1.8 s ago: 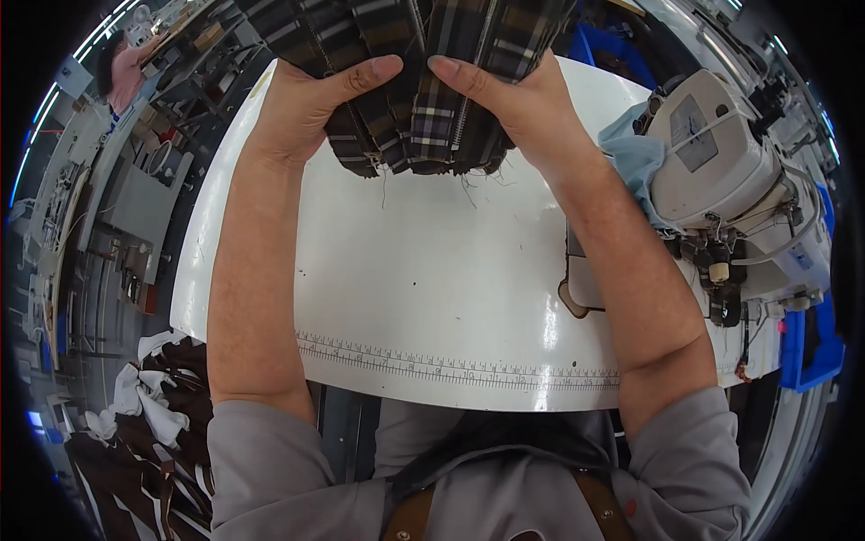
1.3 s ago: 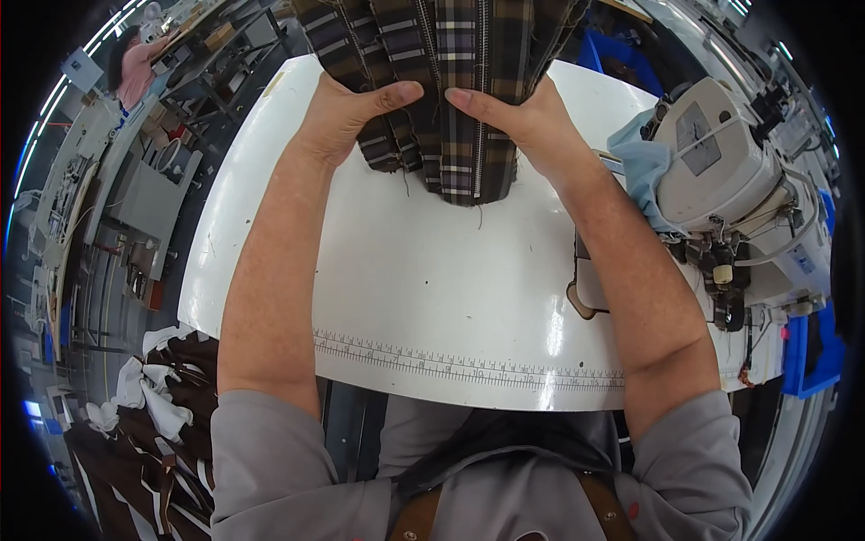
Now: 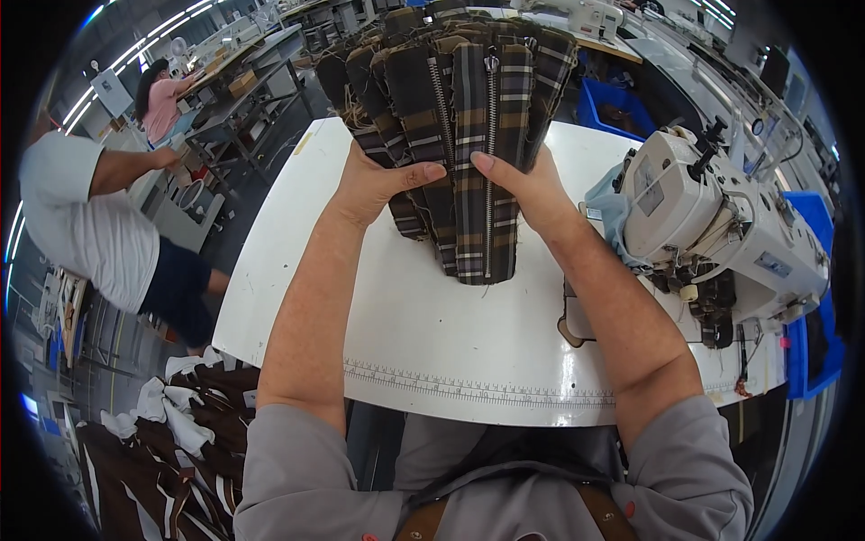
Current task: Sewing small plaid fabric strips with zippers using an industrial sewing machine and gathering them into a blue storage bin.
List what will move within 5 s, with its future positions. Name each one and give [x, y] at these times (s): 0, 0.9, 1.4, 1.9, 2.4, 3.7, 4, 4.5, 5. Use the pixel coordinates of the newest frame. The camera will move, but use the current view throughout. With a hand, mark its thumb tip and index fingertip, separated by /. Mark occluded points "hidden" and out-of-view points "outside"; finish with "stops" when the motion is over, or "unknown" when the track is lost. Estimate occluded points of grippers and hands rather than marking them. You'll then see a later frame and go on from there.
stack of plaid fabric strips with zippers: [453, 149] [453, 151] [450, 165] [447, 173] [467, 159] [457, 191] [453, 176] [441, 165] [348, 210]
left hand: [442, 168]/[425, 125] [452, 165]/[441, 133] [436, 132]/[429, 119] [411, 103]/[429, 121] [407, 150]/[435, 135] [462, 185]/[456, 185] [451, 190]/[451, 179] [432, 182]/[428, 174] [344, 222]/[364, 206]
right hand: [471, 156]/[469, 131] [457, 178]/[454, 140] [454, 160]/[452, 138] [457, 157]/[449, 147] [469, 141]/[467, 126] [467, 158]/[459, 148] [503, 127]/[465, 134] [504, 125]/[468, 129] [464, 151]/[431, 166]

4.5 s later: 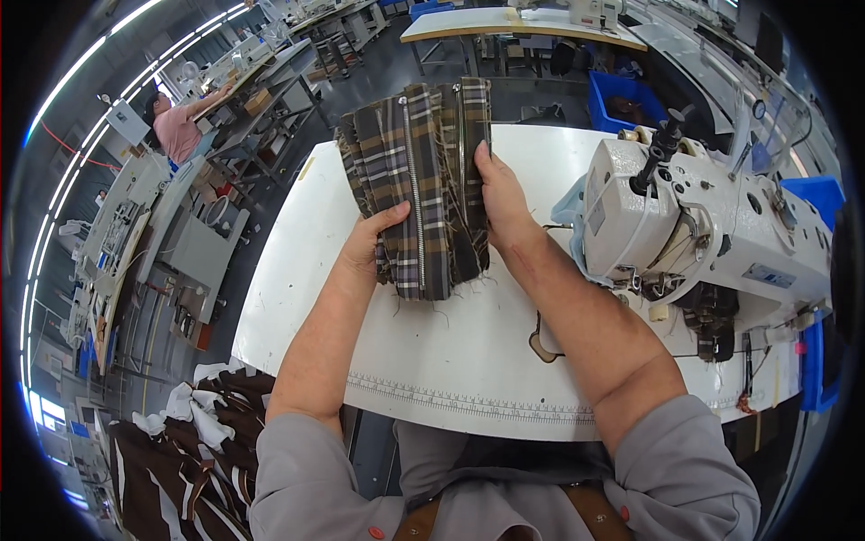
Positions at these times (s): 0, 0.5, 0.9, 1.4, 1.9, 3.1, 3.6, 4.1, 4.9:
stack of plaid fabric strips with zippers: [422, 187] [335, 238] [390, 262] [324, 391] [414, 494] [436, 524] outside outside outside
left hand: [410, 205]/[414, 194] [327, 251]/[347, 234] [390, 267]/[382, 243] [366, 422]/[338, 379] [428, 533]/[426, 483] outside/[426, 500] outside outside outside
right hand: [479, 141]/[447, 147] [443, 171]/[416, 187] [412, 178]/[357, 215] [326, 356]/[305, 377] [317, 378]/[313, 419] [343, 465]/[329, 450] [424, 262]/[394, 249] [397, 263]/[367, 247] outside

